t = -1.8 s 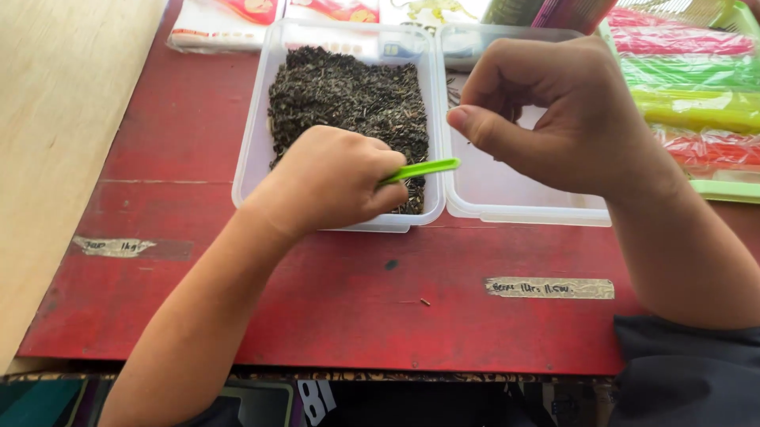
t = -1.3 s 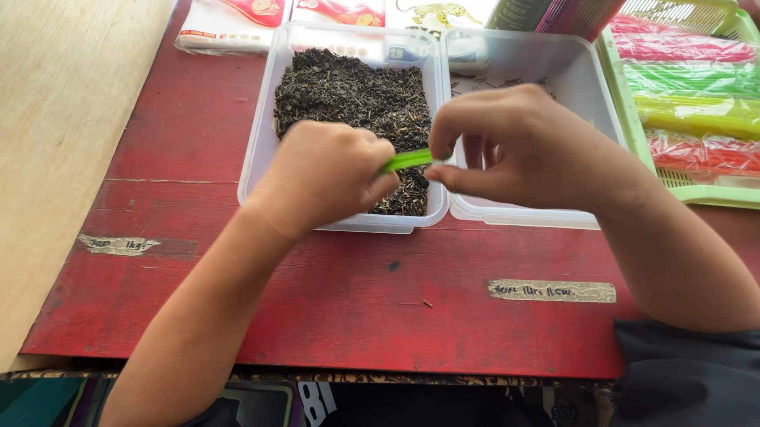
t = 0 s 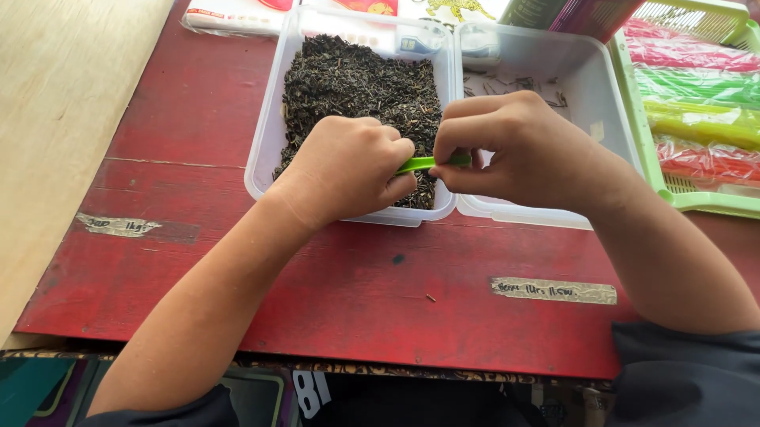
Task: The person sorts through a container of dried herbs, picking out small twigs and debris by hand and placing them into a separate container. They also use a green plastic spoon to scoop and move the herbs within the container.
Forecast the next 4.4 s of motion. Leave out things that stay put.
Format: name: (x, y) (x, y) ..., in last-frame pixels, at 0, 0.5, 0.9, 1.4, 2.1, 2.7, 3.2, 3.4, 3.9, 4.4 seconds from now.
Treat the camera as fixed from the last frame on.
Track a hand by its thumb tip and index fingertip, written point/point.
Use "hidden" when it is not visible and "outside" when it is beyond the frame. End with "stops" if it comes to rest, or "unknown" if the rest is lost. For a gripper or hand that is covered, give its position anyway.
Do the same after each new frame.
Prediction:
left hand: (413, 176)/(383, 168) (376, 87)/(386, 57) (355, 68)/(362, 77) (342, 66)/(321, 83) (320, 66)/(304, 78) (298, 51)/(303, 59) (300, 55)/(301, 62) stops
right hand: (444, 163)/(454, 171) (448, 153)/(486, 151) (457, 176)/(484, 167) (457, 148)/(484, 150) (393, 95)/(404, 92) (327, 98)/(315, 92) (328, 117)/(313, 120) (325, 109)/(316, 119) (316, 118)/(288, 123) (320, 132)/(297, 145)

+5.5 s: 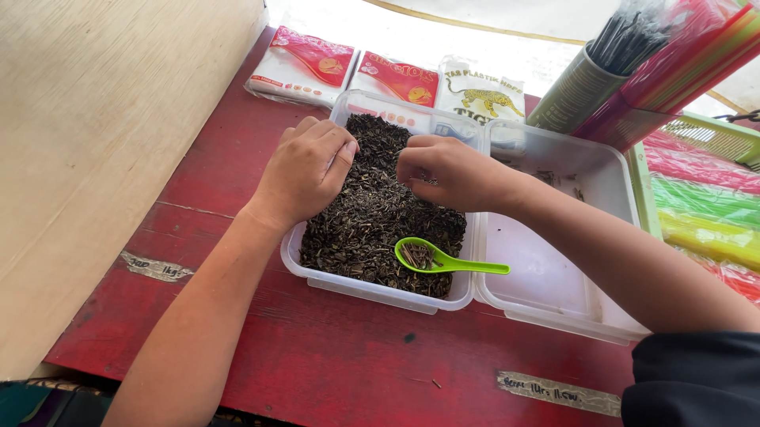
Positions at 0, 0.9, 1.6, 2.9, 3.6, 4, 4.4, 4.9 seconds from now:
small dark twig: hidden hidden hidden (377, 166) (496, 248) (500, 274) hidden hidden
left hand: (353, 146)/(351, 152) (350, 161)/(347, 158) (341, 181)/(350, 179) (369, 170)/(359, 169) (434, 215)/(424, 216) (433, 225)/(424, 226) (459, 257)/(450, 254) (390, 184)/(386, 183)
right hand: (410, 186)/(410, 182) (356, 188)/(367, 177) (362, 183)/(365, 175) (385, 166)/(383, 163) (505, 247)/(511, 245) (511, 272)/(517, 276) (516, 275)/(520, 279) (483, 219)/(493, 219)

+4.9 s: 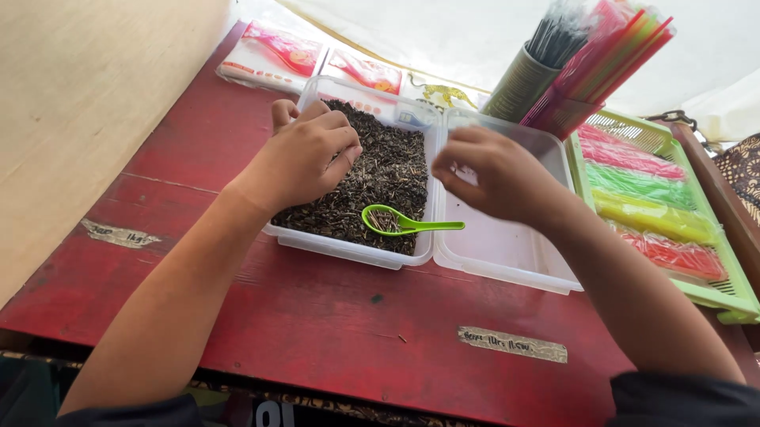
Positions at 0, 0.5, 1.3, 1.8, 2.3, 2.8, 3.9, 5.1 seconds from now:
green plastic spoon: (408, 224) (408, 224) (408, 224) (408, 224) (408, 224) (408, 224) (408, 224) (431, 221)
left hand: (355, 149)/(351, 150) (344, 170)/(338, 172) (348, 163)/(341, 158) (349, 153)/(336, 153) (344, 148)/(332, 149) (343, 148)/(335, 140) (385, 172)/(382, 150) (399, 197)/(395, 187)
right hand: (437, 174)/(445, 173) (380, 164)/(376, 164) (361, 155)/(361, 154) (351, 146)/(352, 146) (352, 136)/(356, 145) (352, 144)/(355, 148) (427, 186)/(433, 188) (479, 230)/(486, 229)

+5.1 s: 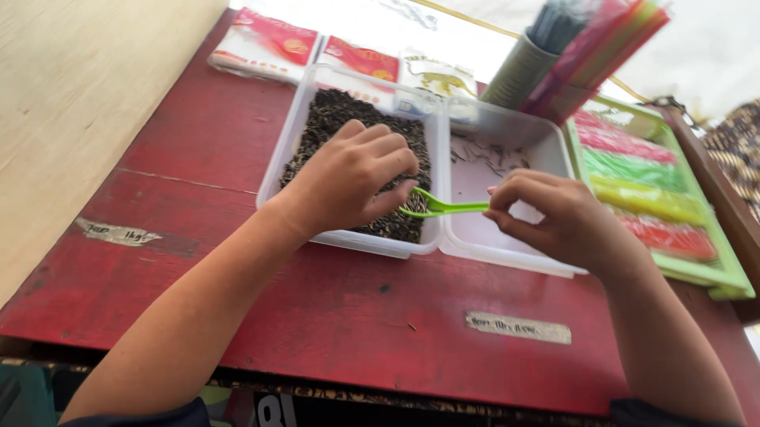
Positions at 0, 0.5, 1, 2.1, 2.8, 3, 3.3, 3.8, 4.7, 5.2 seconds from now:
green plastic spoon: (441, 208) (547, 199) (531, 208) (521, 210) (536, 210) (538, 215) (529, 222) (536, 222) (521, 231) (523, 228)
left hand: (412, 183)/(408, 174) (458, 152)/(454, 155) (439, 149)/(422, 151) (258, 97)/(259, 113) (260, 99)/(260, 114) (259, 98)/(260, 113) (258, 97)/(256, 114) (259, 98)/(258, 115) (264, 102)/(262, 116) (266, 103)/(263, 116)
right hand: (492, 215)/(499, 214) (590, 204)/(603, 207) (563, 212)/(570, 215) (544, 213)/(550, 217) (558, 217)/(565, 225) (555, 222)/(563, 231) (554, 230)/(560, 241) (554, 228)/(564, 237) (542, 236)/(549, 242) (544, 235)/(551, 241)

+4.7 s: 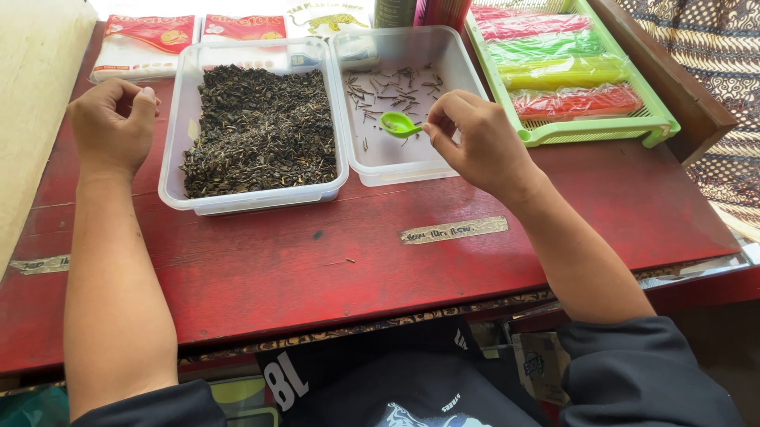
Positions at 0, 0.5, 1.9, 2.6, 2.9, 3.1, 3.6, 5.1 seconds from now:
green plastic spoon: (412, 129) (413, 126) (415, 133) (448, 93) (458, 89) (460, 85) (462, 87) (459, 95)
left hand: (146, 92)/(152, 107) (149, 92)/(154, 107) (158, 84)/(158, 103) (147, 72)/(163, 94) (154, 67)/(164, 83) (160, 73)/(163, 87) (191, 86)/(196, 97) (228, 80)/(222, 94)
right hand: (430, 126)/(435, 129) (431, 124)/(437, 127) (431, 124)/(437, 127) (479, 93)/(486, 93) (493, 87)/(501, 84) (498, 84)/(507, 77) (499, 90)/(510, 78) (492, 98)/(484, 99)

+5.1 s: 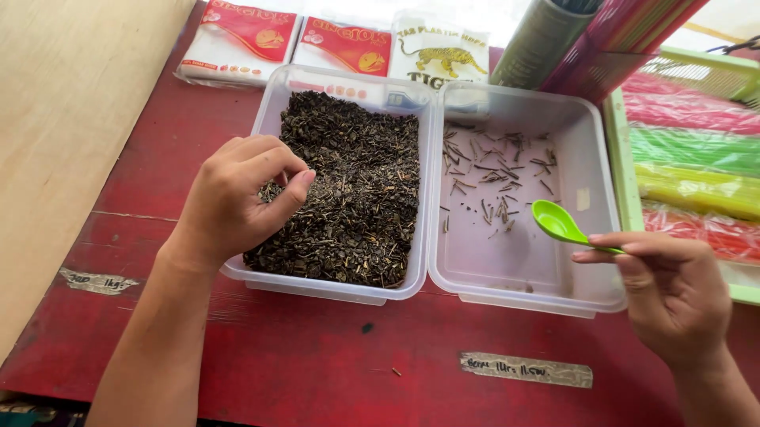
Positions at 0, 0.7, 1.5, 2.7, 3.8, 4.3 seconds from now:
green plastic spoon: (579, 236) (493, 234) (404, 295) (389, 199) (380, 229) (330, 309)
clear plastic container of dried herbs: (340, 184) (340, 184) (340, 184) (340, 184) (331, 179) (290, 253)
clear plastic container with twigs: (526, 197) (526, 197) (526, 197) (526, 197) (526, 197) (534, 214)
left hand: (307, 171)/(297, 183) (318, 182)/(308, 177) (273, 159)/(256, 130) (270, 168)/(257, 135) (260, 161)/(244, 144) (231, 207)/(235, 174)
right hand: (623, 254)/(610, 248) (550, 264)/(542, 249) (438, 307)/(424, 298) (417, 194)/(408, 196) (463, 321)/(467, 281) (496, 364)/(518, 342)

